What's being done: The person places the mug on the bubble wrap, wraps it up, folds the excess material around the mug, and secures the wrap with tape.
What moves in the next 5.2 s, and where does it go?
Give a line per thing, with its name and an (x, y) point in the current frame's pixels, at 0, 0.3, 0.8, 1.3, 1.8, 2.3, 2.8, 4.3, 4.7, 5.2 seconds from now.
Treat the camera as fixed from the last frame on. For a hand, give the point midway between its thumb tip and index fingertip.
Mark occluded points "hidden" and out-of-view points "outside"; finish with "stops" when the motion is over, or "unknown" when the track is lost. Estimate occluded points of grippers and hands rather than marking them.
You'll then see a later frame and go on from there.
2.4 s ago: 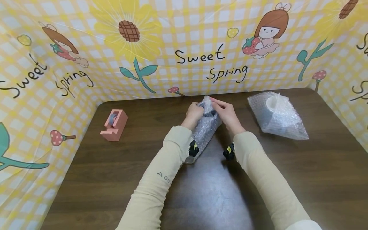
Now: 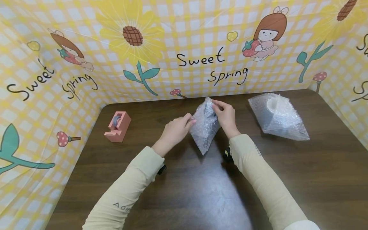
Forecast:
left hand: (188, 122) (193, 116) (194, 114) (194, 113) (173, 103) (104, 122) (111, 127) (108, 125) (103, 127) unknown
right hand: (206, 103) (206, 103) (206, 102) (200, 110) stops

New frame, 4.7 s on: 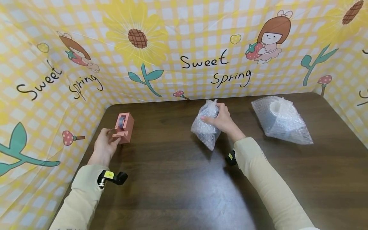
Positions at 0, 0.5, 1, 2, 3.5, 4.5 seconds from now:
strip of clear tape: hidden hidden hidden hidden (112, 137) (131, 146)

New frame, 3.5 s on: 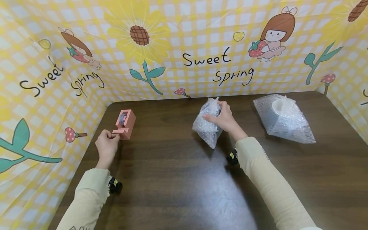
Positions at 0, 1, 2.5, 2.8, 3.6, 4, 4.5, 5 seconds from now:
strip of clear tape: (113, 134) (133, 144) (211, 98) (212, 97) (214, 100) (217, 101) stops
left hand: (109, 137) (125, 144) (198, 115) (199, 115) (201, 115) (202, 113) (204, 113) (205, 111)
right hand: (205, 108) (204, 108) (210, 99) (208, 97) (215, 96) (217, 99) (217, 103) (214, 102)

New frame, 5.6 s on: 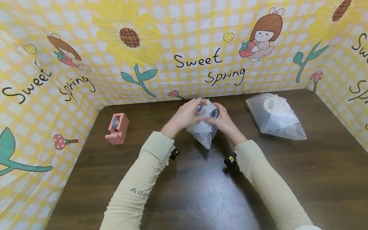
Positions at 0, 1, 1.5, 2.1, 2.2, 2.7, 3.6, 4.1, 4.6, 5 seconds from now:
left hand: (199, 112) (194, 112) (192, 115) (188, 114) (188, 115) (189, 112) (201, 110) (203, 109) (200, 110) (199, 114)
right hand: (202, 110) (203, 109) (204, 108) (204, 109) (204, 109) (205, 108) (205, 108) (209, 105) stops

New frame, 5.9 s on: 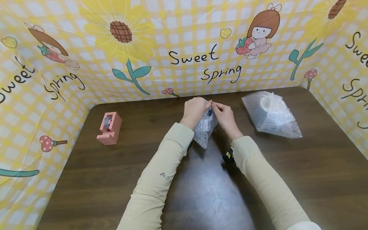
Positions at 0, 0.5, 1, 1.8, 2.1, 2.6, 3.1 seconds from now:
left hand: (200, 106) (199, 102) (193, 107) (194, 109) (196, 106) (194, 112) unknown

